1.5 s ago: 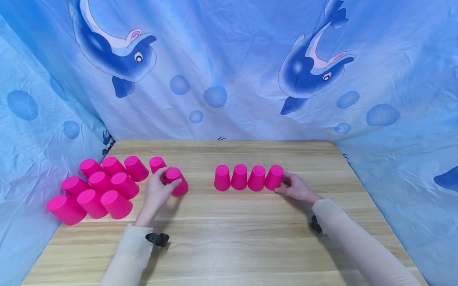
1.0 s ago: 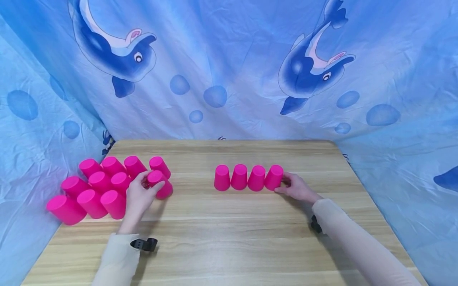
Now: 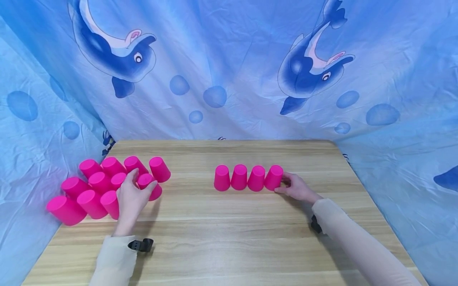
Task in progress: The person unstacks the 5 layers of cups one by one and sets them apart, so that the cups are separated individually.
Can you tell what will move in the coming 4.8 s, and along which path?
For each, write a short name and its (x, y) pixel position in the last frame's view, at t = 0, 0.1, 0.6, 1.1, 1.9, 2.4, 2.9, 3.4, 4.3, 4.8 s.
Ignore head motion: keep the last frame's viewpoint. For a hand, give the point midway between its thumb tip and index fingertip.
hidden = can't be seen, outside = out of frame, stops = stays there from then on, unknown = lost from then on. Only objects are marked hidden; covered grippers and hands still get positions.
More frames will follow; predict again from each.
pink plastic cup: (223, 178) (223, 178) (223, 178) (222, 178) (203, 186) (176, 198) (158, 203) (146, 203) stops
left hand: (139, 176) (141, 172) (195, 172) (218, 174) (198, 181) (171, 194) (150, 198) (138, 199) (146, 184) (217, 176)

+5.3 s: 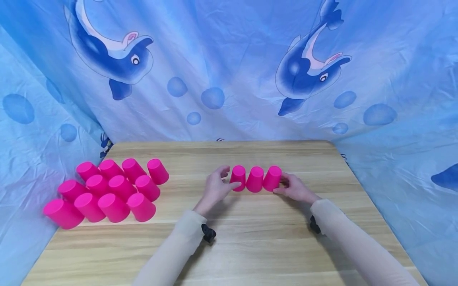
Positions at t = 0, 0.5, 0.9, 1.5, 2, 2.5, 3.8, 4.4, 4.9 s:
pink plastic cup: (238, 179) (238, 180) (238, 180) (206, 170) (188, 167) (183, 169) (179, 170) stops
left hand: (231, 175) (233, 174) (235, 175) (200, 165) (181, 163) (176, 163) (196, 161) (255, 177) (251, 175)

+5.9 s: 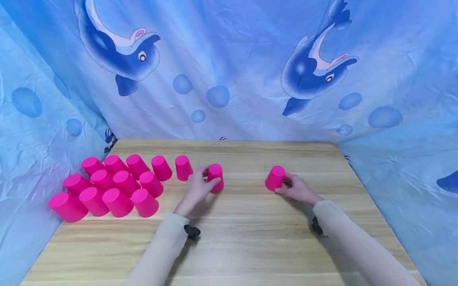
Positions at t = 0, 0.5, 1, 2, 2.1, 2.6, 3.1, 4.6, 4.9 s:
pink plastic cup: (215, 177) (189, 179) (180, 182) stops
pink plastic cup: (275, 178) (275, 178) (275, 178) (273, 178) (271, 179) (253, 182) (221, 189) (181, 203) (178, 204)
left hand: (212, 174) (183, 176) (173, 177) (171, 180) (171, 180) (171, 179) (170, 180) (166, 178) (165, 177)
right hand: (272, 184) (272, 184) (273, 184) (270, 184) (269, 184) (249, 187) (217, 194) (176, 210) (176, 210)

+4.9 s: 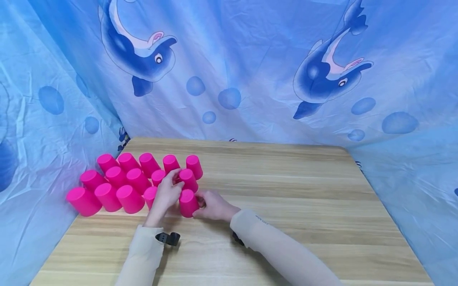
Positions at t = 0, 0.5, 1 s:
left hand: (177, 176) (176, 175) (173, 166)

